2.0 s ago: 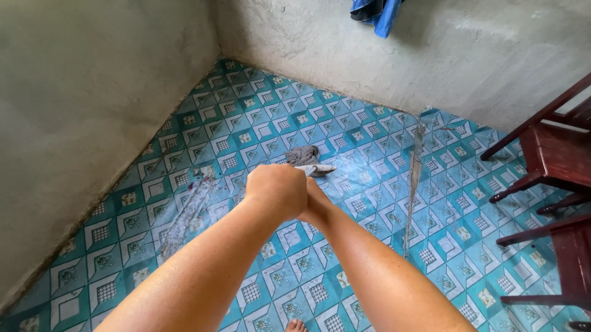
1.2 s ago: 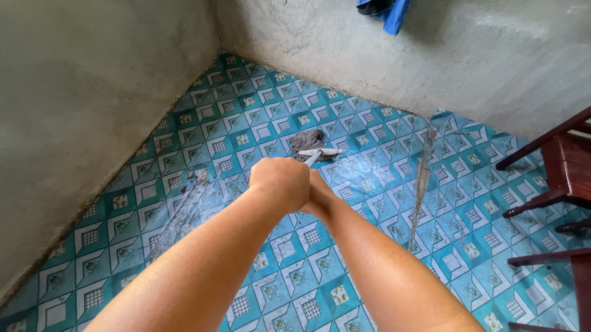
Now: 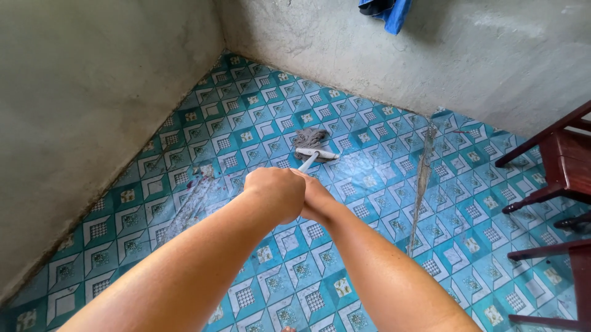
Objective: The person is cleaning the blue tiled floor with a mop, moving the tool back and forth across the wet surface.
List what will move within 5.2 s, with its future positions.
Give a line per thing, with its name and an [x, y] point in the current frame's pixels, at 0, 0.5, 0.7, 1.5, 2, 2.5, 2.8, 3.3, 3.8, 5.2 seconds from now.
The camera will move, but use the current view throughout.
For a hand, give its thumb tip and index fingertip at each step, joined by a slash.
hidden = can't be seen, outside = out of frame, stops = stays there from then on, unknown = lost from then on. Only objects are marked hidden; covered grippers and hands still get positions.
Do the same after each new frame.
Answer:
mop with gray strings and white clamp: [315, 155] [297, 190] [291, 205] [266, 237] [264, 233] [278, 212] [288, 201] [298, 180] [306, 163] [307, 195]
left hand: [279, 210]/[284, 197] [250, 239]/[260, 228] [232, 257]/[246, 248] [186, 295]/[205, 277] [202, 278]/[217, 261] [226, 248]/[236, 235] [243, 226]/[248, 218] [263, 211]/[268, 200] [277, 203]/[280, 193] [250, 244]/[251, 238]
right hand: [288, 169]/[280, 172] [258, 226]/[263, 208] [250, 245]/[253, 227] [221, 268]/[227, 253] [219, 259]/[233, 240] [231, 236]/[237, 221] [238, 222]/[241, 206] [253, 208]/[256, 193] [261, 192]/[258, 185] [248, 213]/[243, 207]

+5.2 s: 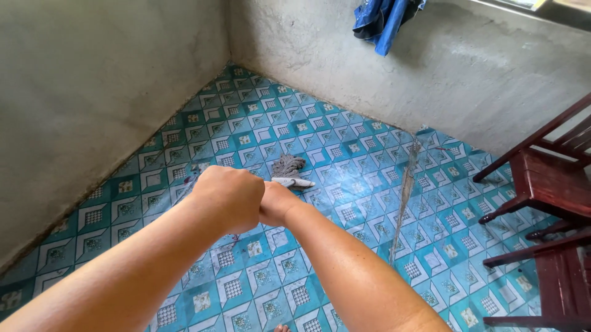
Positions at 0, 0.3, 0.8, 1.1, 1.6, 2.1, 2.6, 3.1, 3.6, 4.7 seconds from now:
mop with gray strings and white clamp: [291, 182] [280, 203] [252, 228] [255, 226] [276, 218] [292, 183] [304, 171] [314, 149] [314, 149] [311, 180]
left hand: [237, 216]/[239, 212] [211, 232]/[216, 233] [179, 260]/[185, 258] [187, 257]/[195, 254] [239, 244]/[245, 233] [261, 193]/[261, 190] [279, 185]/[281, 179] [300, 180]/[302, 172] [284, 176]/[285, 168] [256, 212]/[262, 214]
right hand: [237, 197]/[234, 193] [233, 223]/[232, 221] [202, 254]/[209, 242] [211, 247]/[218, 234] [234, 238]/[233, 230] [251, 199]/[245, 196] [271, 189]/[262, 185] [286, 185]/[279, 179] [290, 178]/[282, 153] [266, 209]/[266, 191]

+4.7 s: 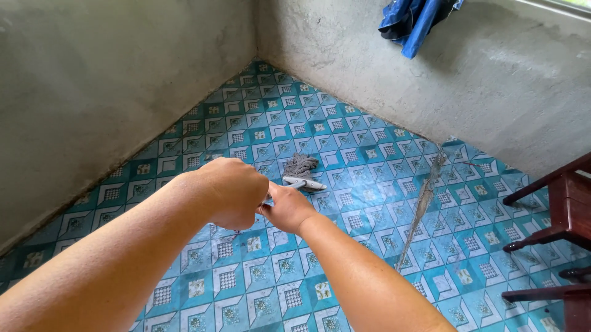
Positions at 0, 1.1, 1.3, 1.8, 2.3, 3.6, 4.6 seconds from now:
mop with gray strings and white clamp: [301, 184] [239, 261] [239, 259] [243, 255] [250, 241] [284, 170] [289, 155]
left hand: [232, 212]/[241, 214] [105, 313]/[127, 307] [108, 312]/[132, 313] [129, 298]/[138, 300] [147, 282]/[152, 289] [249, 209]/[249, 210] [243, 192]/[245, 189]
right hand: [254, 209]/[257, 190] [169, 291]/[181, 262] [176, 285]/[184, 259] [188, 271]/[191, 255] [206, 259]/[203, 246] [256, 209]/[258, 183] [260, 192]/[260, 164]

